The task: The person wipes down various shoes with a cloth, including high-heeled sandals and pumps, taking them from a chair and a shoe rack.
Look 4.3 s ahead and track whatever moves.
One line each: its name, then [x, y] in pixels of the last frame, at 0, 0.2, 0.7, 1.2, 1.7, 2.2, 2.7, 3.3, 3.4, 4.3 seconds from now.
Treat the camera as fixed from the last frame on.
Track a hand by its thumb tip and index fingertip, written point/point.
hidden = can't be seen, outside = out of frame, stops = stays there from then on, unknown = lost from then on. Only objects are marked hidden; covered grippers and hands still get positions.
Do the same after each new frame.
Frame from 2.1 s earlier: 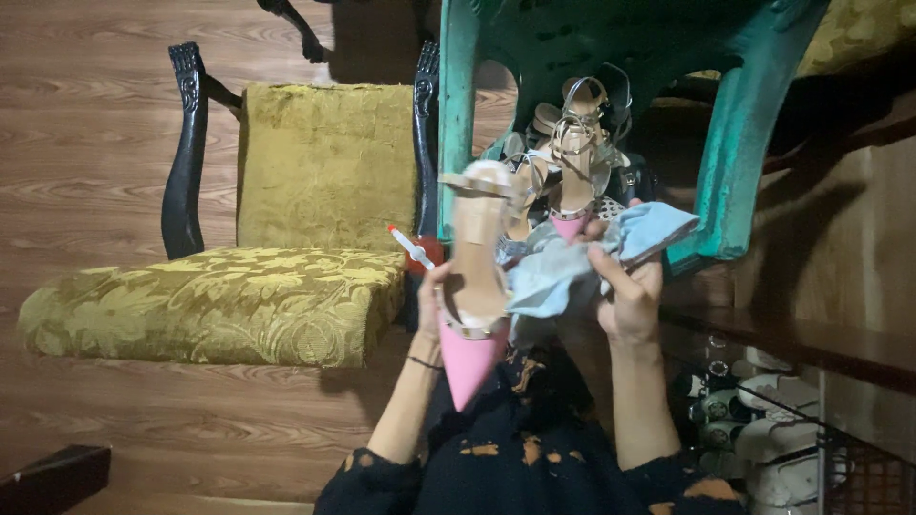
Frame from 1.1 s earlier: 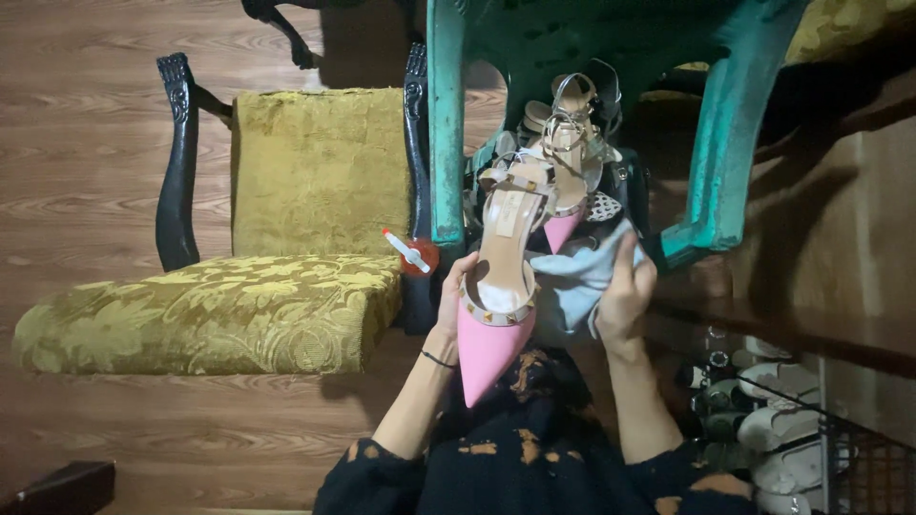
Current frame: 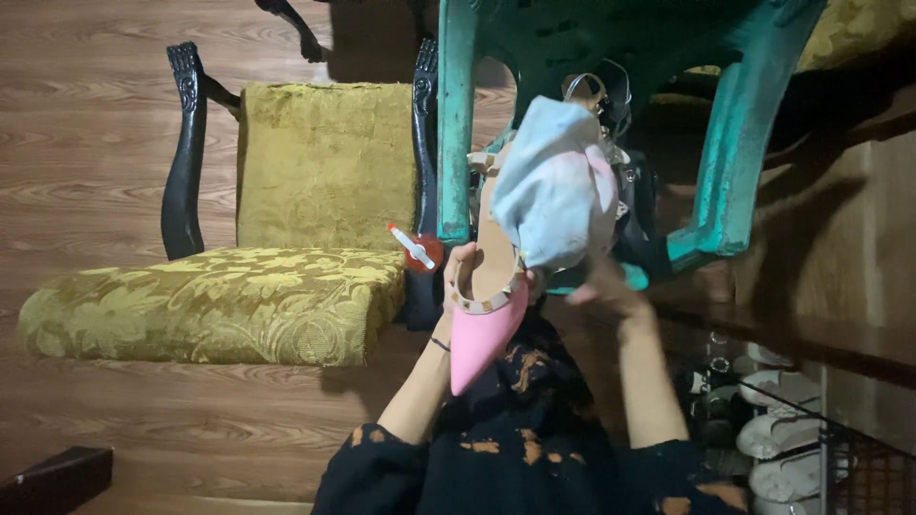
pink studded high-heeled pump: [488, 278] [484, 266] [442, 238] [479, 282] [472, 287] [442, 293] [448, 309] [452, 317] [447, 317] [438, 303]
light blue cloth: [551, 186] [541, 168] [481, 185] [539, 202] [578, 223] [506, 251] [470, 258] [468, 260] [465, 260] [456, 258]
orange spray bottle with white nozzle: [419, 250] [419, 250] [419, 250] [419, 250] [419, 250] [419, 250] [419, 250] [434, 209] [431, 209] [478, 264]
left hand: [473, 245]/[510, 240] [463, 231]/[501, 233] [412, 217]/[452, 213] [466, 253]/[501, 263] [452, 261]/[485, 257] [408, 276]/[433, 253] [411, 301]/[437, 275] [411, 316]/[434, 284] [409, 315]/[435, 281] [401, 298]/[430, 272]
right hand: [567, 268]/[567, 222] [522, 267]/[524, 247] [552, 287]/[545, 272] [541, 258]/[533, 217] [633, 219]/[634, 201] [530, 252]/[527, 236] [455, 232]/[448, 233] [440, 211]/[434, 174] [441, 206]/[435, 167] [487, 255]/[463, 249]

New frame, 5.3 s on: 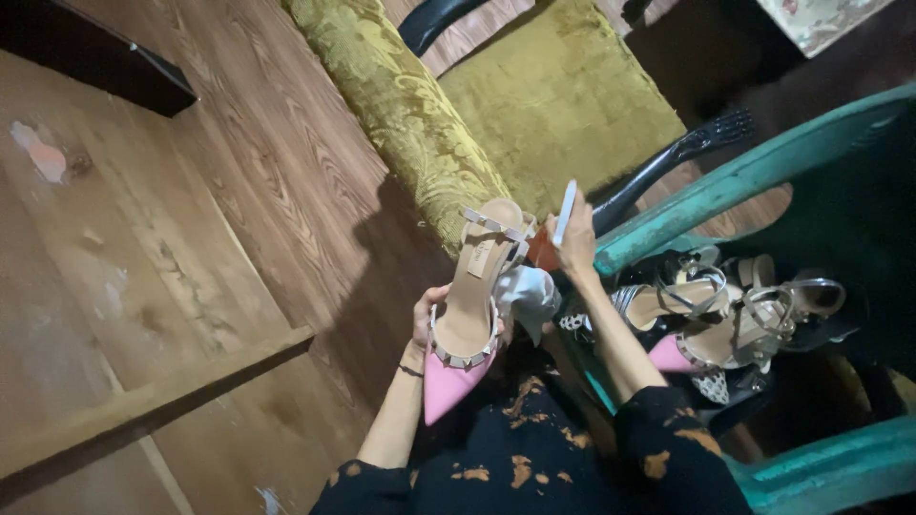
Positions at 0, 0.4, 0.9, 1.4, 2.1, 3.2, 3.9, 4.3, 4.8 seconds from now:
pink studded high-heeled pump: [465, 320] [480, 313] [494, 305] [562, 318] [632, 308] [628, 303] [641, 302] [643, 302] [650, 297]
light blue cloth: [525, 295] [538, 296] [553, 295] [632, 344] [662, 404] [583, 414] [604, 405] [618, 351] [620, 323]
left hand: [442, 286]/[488, 288] [461, 278]/[496, 280] [476, 268]/[514, 273] [556, 276]/[590, 292] [633, 266]/[658, 287] [637, 262]/[664, 289] [644, 259]/[667, 289] [632, 252]/[668, 286] [616, 246]/[664, 292]
right hand: [550, 218]/[575, 185] [555, 240]/[584, 210] [588, 273]/[585, 244] [671, 353]/[672, 316] [662, 404]/[678, 377] [599, 406]/[602, 387] [610, 415]/[612, 385] [611, 374]/[620, 346] [604, 354]/[619, 328]

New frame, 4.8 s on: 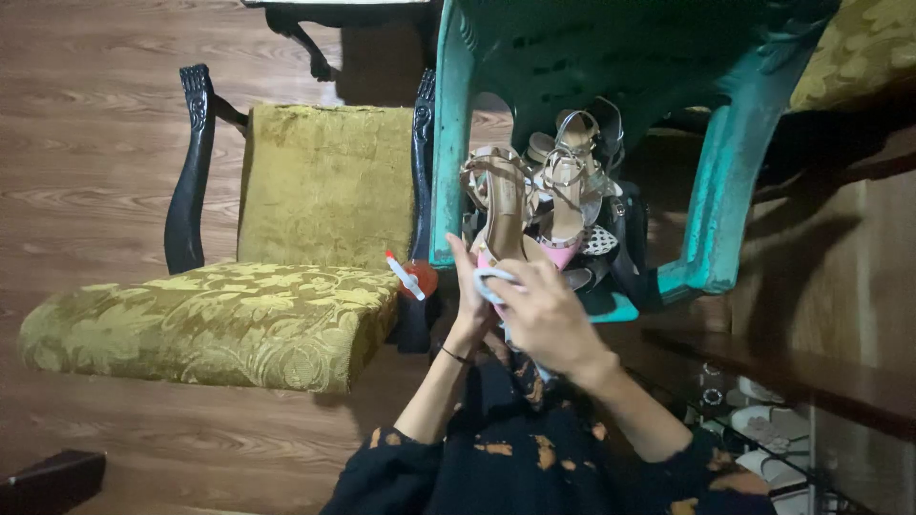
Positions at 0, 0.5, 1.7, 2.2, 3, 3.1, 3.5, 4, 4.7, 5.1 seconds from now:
pink studded high-heeled pump: [502, 236] [500, 274] [521, 287] [515, 280] [516, 290] [516, 287] [524, 287] [511, 286] [514, 260] [520, 247]
light blue cloth: [494, 283] [587, 320] [551, 306] [525, 272] [539, 280] [548, 264] [590, 232] [520, 267] [555, 259] [545, 270]
left hand: [445, 232]/[505, 224] [467, 239]/[506, 238] [497, 259]/[528, 257] [487, 243]/[526, 245] [491, 261]/[521, 254] [494, 260]/[525, 251] [499, 262]/[530, 252] [496, 256]/[524, 246] [530, 299]/[517, 239] [528, 298]/[513, 233]
right hand: [510, 313]/[496, 289] [607, 304]/[599, 275] [562, 295]/[540, 281] [543, 287]/[524, 266] [542, 284]/[523, 251] [551, 264]/[540, 231] [595, 202]/[597, 179] [544, 283]/[529, 257] [575, 251]/[554, 227] [548, 272]/[537, 247]

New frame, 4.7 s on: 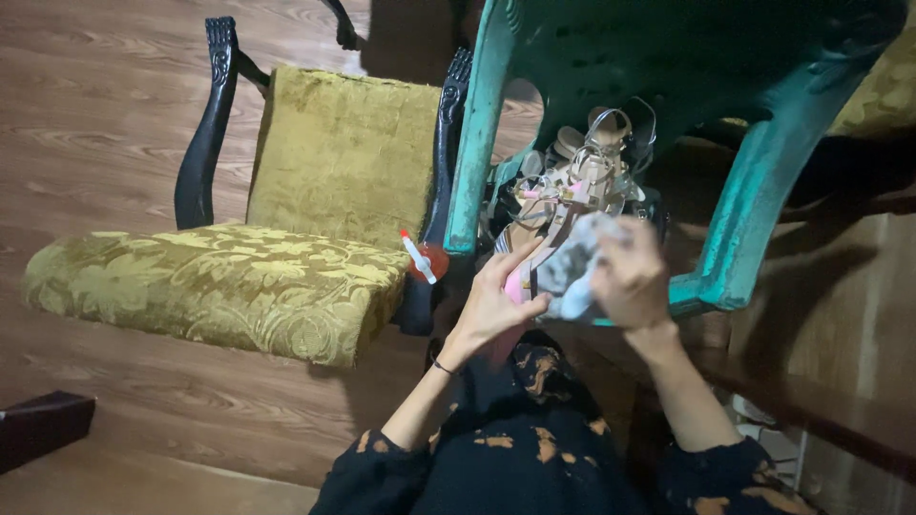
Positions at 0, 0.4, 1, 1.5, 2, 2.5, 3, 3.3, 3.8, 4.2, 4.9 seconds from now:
pink studded high-heeled pump: [534, 262] [542, 249] [551, 246] [533, 252] [512, 254] [510, 272] [532, 276] [543, 281] [550, 281] [547, 300] [524, 265]
light blue cloth: [575, 265] [565, 275] [581, 272] [542, 310] [522, 368] [546, 337] [636, 281] [603, 285] [623, 288] [643, 287] [592, 287]
left hand: [545, 302]/[539, 240] [543, 301]/[536, 234] [546, 297]/[529, 228] [504, 231]/[536, 221] [484, 222]/[522, 225] [490, 228]/[537, 234] [504, 282]/[536, 261] [530, 314]/[548, 271] [525, 312]/[543, 264] [515, 326]/[542, 279] [523, 293]/[546, 256]
right hand: [597, 259]/[579, 233] [567, 278]/[560, 251] [595, 271]/[591, 243] [554, 307]/[543, 283] [527, 373]/[519, 353] [546, 354]/[554, 331] [660, 264]/[660, 254] [637, 270]/[636, 239] [643, 242]/[632, 232] [627, 283]/[615, 269] [612, 242]/[620, 221]

